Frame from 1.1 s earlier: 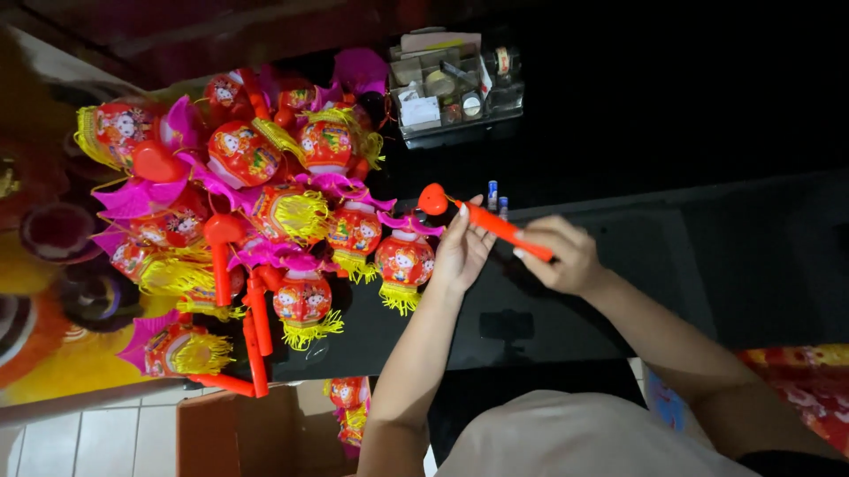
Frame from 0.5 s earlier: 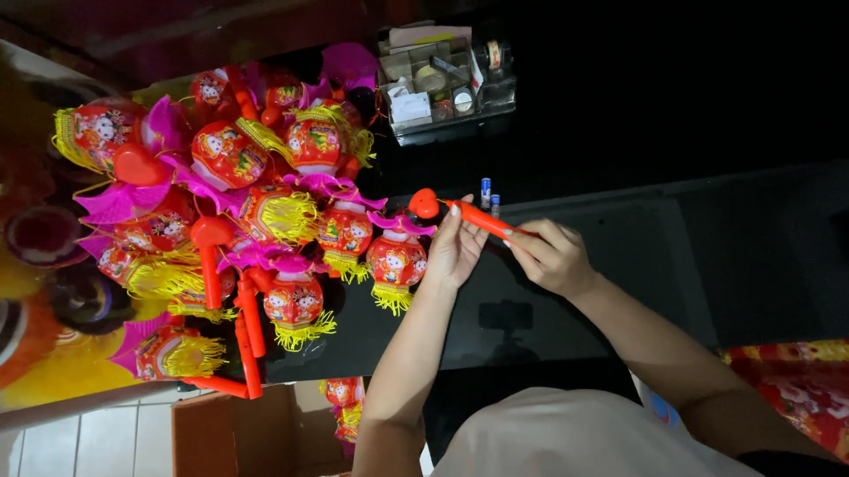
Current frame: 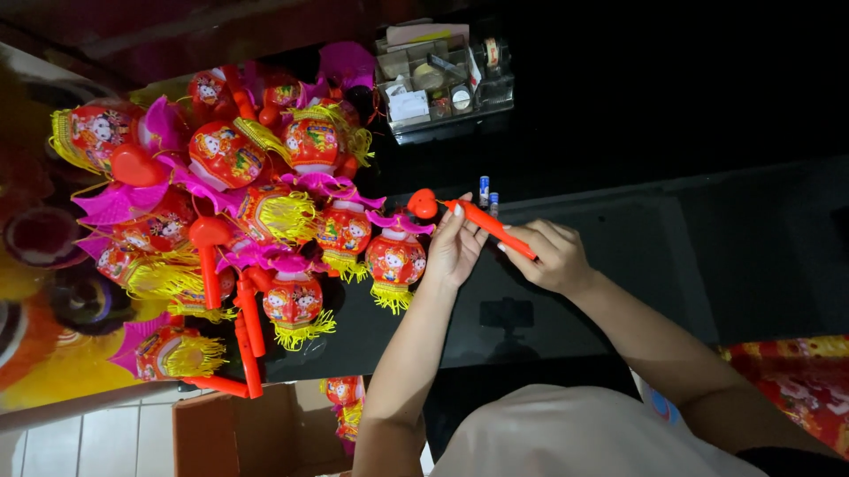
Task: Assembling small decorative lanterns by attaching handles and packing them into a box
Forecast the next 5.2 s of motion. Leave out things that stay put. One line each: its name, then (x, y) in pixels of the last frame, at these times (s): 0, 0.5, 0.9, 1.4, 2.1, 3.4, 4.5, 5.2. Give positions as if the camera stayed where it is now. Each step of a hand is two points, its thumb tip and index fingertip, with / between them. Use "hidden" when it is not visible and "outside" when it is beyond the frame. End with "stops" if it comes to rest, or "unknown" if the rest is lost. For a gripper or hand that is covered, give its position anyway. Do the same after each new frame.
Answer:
left hand: (462, 209)/(470, 195) (466, 211)/(471, 194) (469, 211)/(474, 193) (468, 212)/(472, 194) (468, 212)/(473, 196) (475, 216)/(476, 195) (475, 217)/(476, 195) (482, 229)/(481, 200)
right hand: (502, 236)/(503, 231) (506, 237)/(511, 227) (509, 233)/(521, 228) (510, 234)/(524, 237) (501, 237)/(510, 223) (507, 239)/(514, 229) (504, 238)/(508, 230) (510, 240)/(501, 238)

